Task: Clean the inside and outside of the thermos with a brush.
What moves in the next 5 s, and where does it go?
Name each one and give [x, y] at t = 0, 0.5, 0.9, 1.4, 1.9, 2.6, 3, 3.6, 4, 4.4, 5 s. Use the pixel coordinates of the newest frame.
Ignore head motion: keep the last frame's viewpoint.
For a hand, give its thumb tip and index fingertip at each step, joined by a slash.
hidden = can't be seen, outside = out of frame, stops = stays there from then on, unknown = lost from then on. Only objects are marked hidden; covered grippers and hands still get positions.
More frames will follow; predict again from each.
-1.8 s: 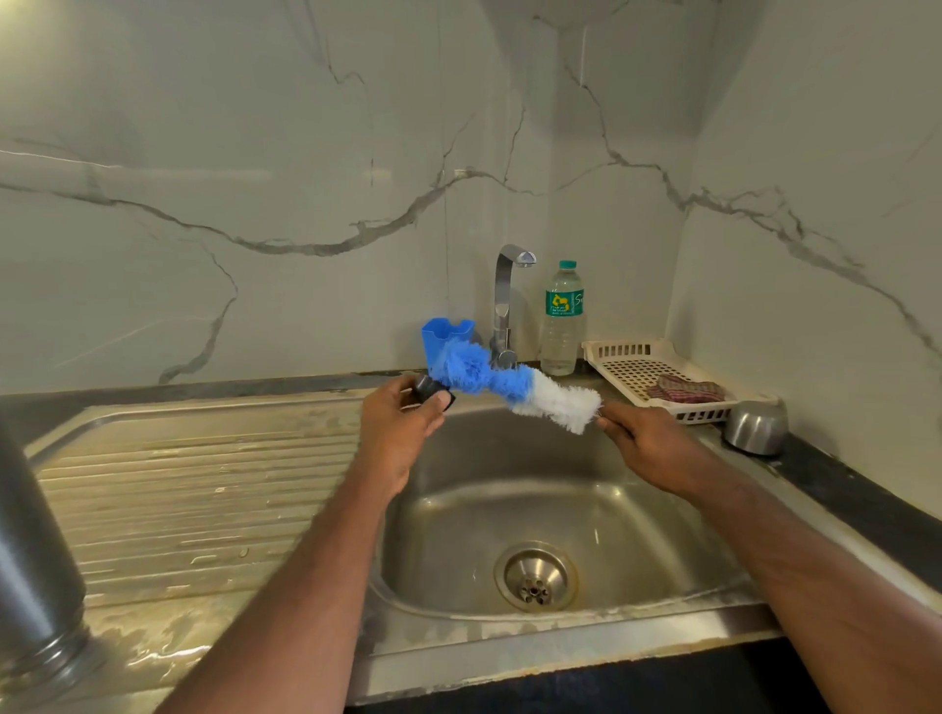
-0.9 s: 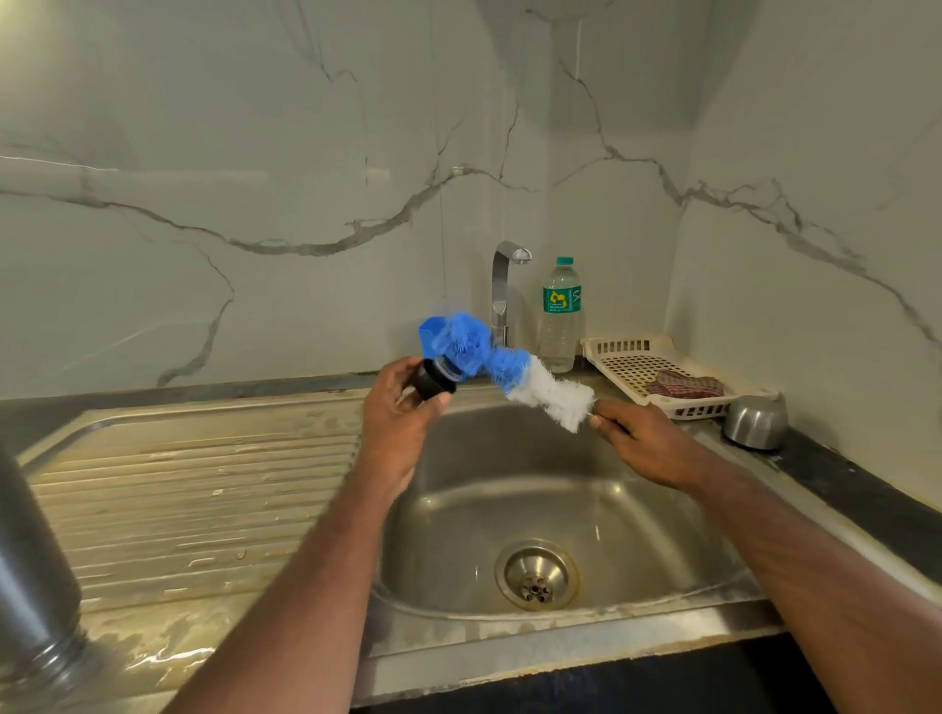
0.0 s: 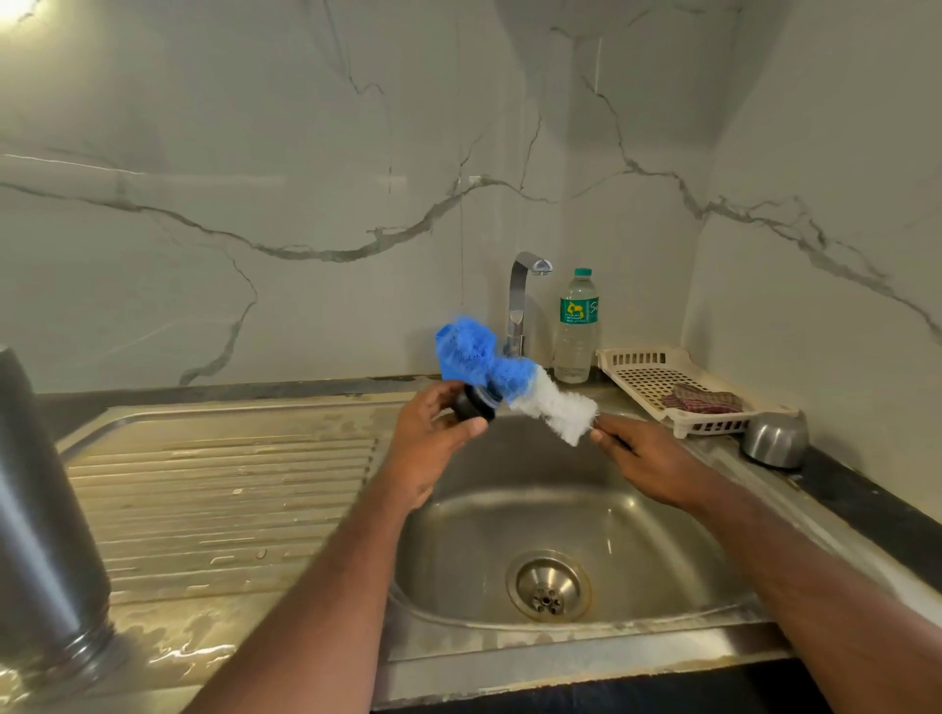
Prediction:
blue and white bottle brush: [556, 405] [563, 404] [565, 416] [510, 451] [470, 477] [535, 489] [785, 420] [904, 415] [870, 410] [713, 432] [581, 404]
black thermos stopper lid: [473, 403] [438, 386] [425, 422] [326, 487] [248, 570] [221, 591] [205, 603] stops
steel thermos cup cap: [774, 439] [774, 439] [774, 439] [774, 439] [774, 439] [774, 439] [774, 439] [776, 437] [775, 445] [539, 412] [454, 414]
left hand: [481, 426]/[467, 387] [421, 378]/[447, 381] [429, 418]/[428, 422] [344, 516]/[312, 475] [255, 615]/[244, 530] [358, 525]/[331, 520] [656, 497]/[646, 482] [785, 456]/[781, 411] [818, 475]/[767, 432] [537, 397]/[552, 402] [445, 393]/[462, 411]
right hand: [593, 438]/[589, 452] [602, 430]/[598, 446] [610, 436]/[605, 447] [563, 459]/[557, 465] [537, 478]/[538, 484] [602, 496]/[619, 505] [859, 468]/[866, 494] outside [927, 472]/[925, 504] [806, 468]/[783, 447] [648, 430]/[645, 425]

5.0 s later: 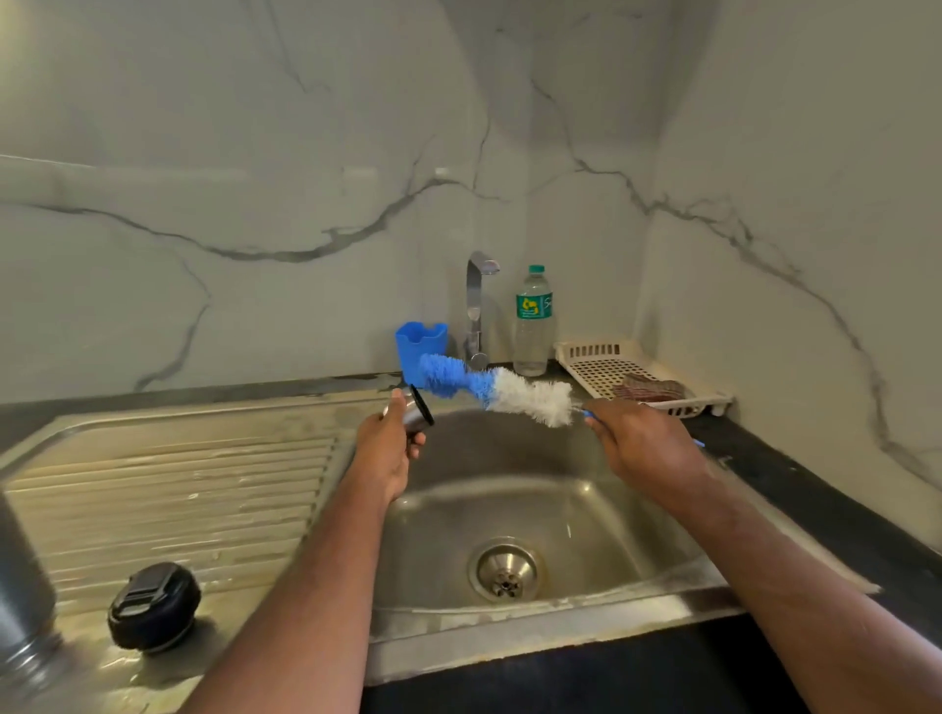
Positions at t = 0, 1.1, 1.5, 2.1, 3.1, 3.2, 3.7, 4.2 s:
blue and white bottle brush: [530, 397] [504, 404] [503, 424] [503, 421] [490, 403] [490, 419] [482, 400] [487, 395]
steel thermos cup cap: [412, 411] [404, 407] [406, 406] [406, 401] [393, 405] [396, 405] [384, 403] [396, 411]
left hand: [401, 391]/[419, 408] [407, 398]/[409, 396] [404, 406]/[405, 375] [405, 407]/[401, 378] [390, 399]/[394, 383] [390, 399]/[393, 379] [380, 401]/[381, 381] [387, 402]/[391, 386]
right hand: [590, 421]/[589, 416] [574, 412]/[588, 413] [553, 444]/[582, 445] [554, 430]/[580, 453] [561, 394]/[573, 407] [550, 423]/[573, 441] [552, 396]/[572, 406] [566, 381]/[585, 383]

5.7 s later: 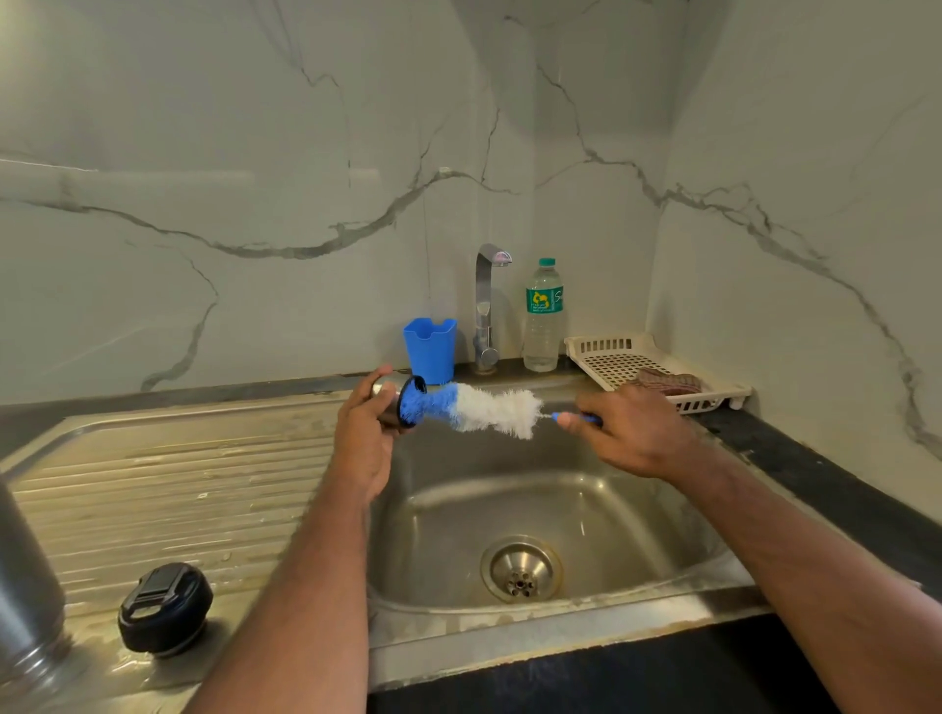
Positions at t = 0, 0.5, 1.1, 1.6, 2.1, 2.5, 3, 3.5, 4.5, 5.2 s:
blue and white bottle brush: [496, 411] [498, 399] [489, 405] [516, 430] [485, 408] [490, 404] [511, 420] [505, 399] [529, 402] [543, 402]
steel thermos cup cap: [397, 400] [399, 401] [386, 384] [413, 443] [385, 376] [401, 415] [378, 395] [409, 404] [414, 412] [405, 403]
left hand: [388, 392]/[393, 370] [409, 393]/[391, 383] [400, 385]/[381, 372] [421, 422]/[428, 415] [379, 367]/[391, 374] [409, 400]/[403, 405] [379, 384]/[379, 390] [443, 415]/[413, 396] [451, 425]/[423, 395] [439, 413]/[406, 384]
right hand: [560, 414]/[588, 428] [578, 394]/[585, 395] [548, 422]/[580, 448] [579, 409]/[611, 421] [543, 416]/[577, 462] [557, 399]/[579, 396] [570, 420]/[593, 454] [568, 413]/[574, 443] [590, 414]/[605, 436] [595, 415]/[611, 436]

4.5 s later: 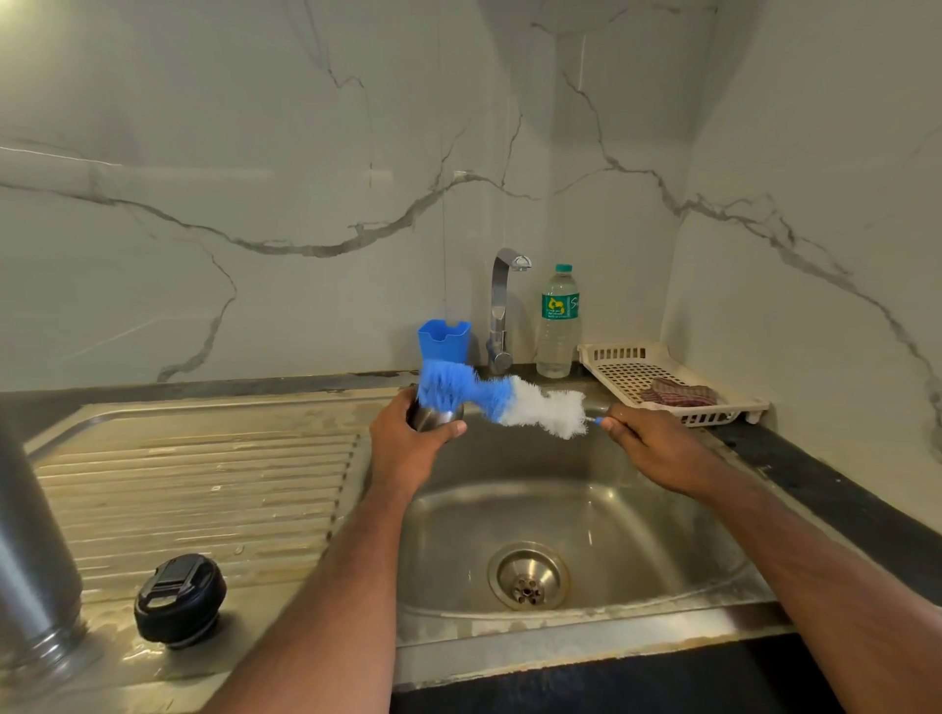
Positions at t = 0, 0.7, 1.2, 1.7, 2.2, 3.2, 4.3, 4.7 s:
blue and white bottle brush: [543, 408] [557, 409] [551, 402] [558, 398] [546, 389] [542, 392] [544, 407] [565, 400]
steel thermos cup cap: [428, 414] [419, 404] [453, 408] [422, 390] [439, 389] [431, 399] [454, 416] [468, 410]
left hand: [465, 428]/[438, 397] [453, 416]/[420, 385] [481, 430]/[451, 397] [446, 394]/[424, 381] [438, 385]/[441, 377] [417, 387]/[432, 401] [486, 436]/[468, 401] [479, 437]/[463, 392]

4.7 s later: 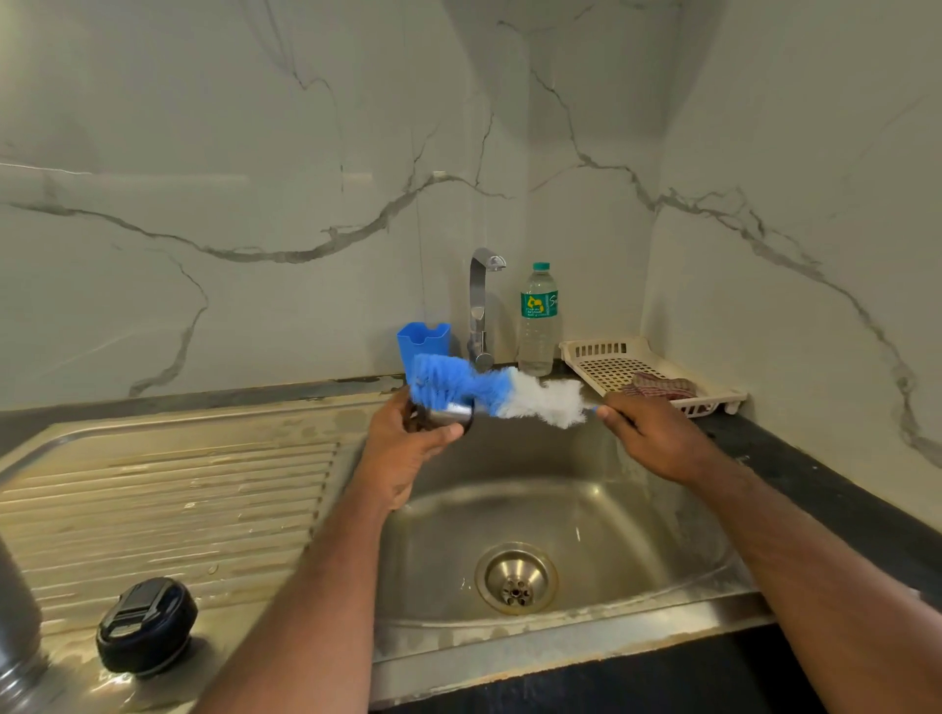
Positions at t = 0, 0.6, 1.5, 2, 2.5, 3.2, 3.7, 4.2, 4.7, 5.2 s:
blue and white bottle brush: [545, 399] [546, 405] [553, 397] [540, 412] [553, 401] [567, 392] [543, 402] [547, 407] [554, 412] [546, 418]
steel thermos cup cap: [447, 414] [438, 425] [437, 416] [442, 424] [434, 415] [430, 411] [452, 422] [441, 404] [441, 409] [428, 402]
left hand: [459, 440]/[442, 395] [458, 430]/[439, 397] [456, 442]/[435, 396] [462, 432]/[438, 403] [450, 445]/[428, 395] [449, 436]/[431, 391] [469, 447]/[452, 397] [455, 435]/[436, 387] [448, 413]/[447, 409] [436, 412]/[418, 390]
right hand: [599, 412]/[616, 434] [603, 415]/[620, 437] [611, 405]/[624, 426] [597, 422]/[613, 441] [608, 411]/[623, 430] [623, 401]/[634, 419] [601, 410]/[616, 430] [608, 412]/[622, 432] [614, 414]/[628, 430] [605, 427]/[624, 453]

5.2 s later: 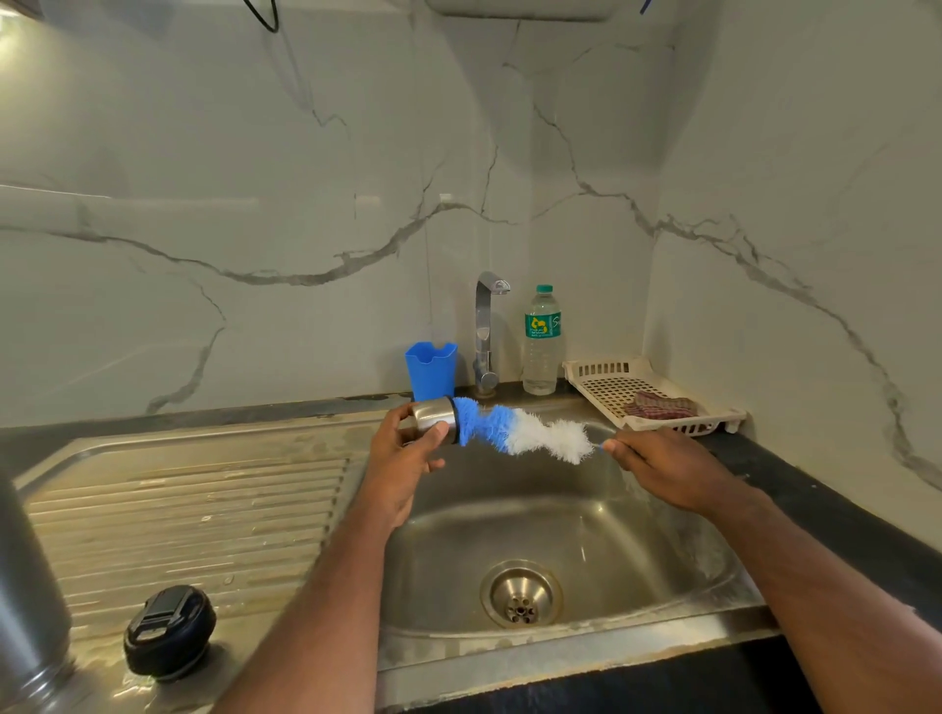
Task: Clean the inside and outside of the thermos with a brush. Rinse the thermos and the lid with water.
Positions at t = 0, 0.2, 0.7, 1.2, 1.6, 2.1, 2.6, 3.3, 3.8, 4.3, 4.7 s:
blue and white bottle brush: [549, 436] [552, 427] [499, 466] [453, 479] [471, 338] [461, 284] [441, 305] stops
steel thermos cup cap: [436, 420] [403, 411] [336, 492] [261, 555] stops
left hand: [443, 429]/[426, 408] [415, 415]/[396, 406] [324, 514]/[337, 470] [255, 575]/[269, 519] [349, 468]/[328, 441] [370, 426]/[365, 406] [377, 426]/[374, 405] [372, 410]/[368, 392] [367, 399]/[359, 391] [327, 448]/[303, 450] [198, 532]/[167, 550]
right hand: [607, 445]/[625, 471] [609, 440]/[628, 470] [557, 460]/[572, 477] [515, 470]/[528, 483] [554, 323]/[530, 313] [499, 233]/[490, 246] [460, 262]/[450, 257] [457, 290]/[462, 286] [439, 329]/[435, 333] [369, 446]/[369, 450] [212, 523]/[210, 468]

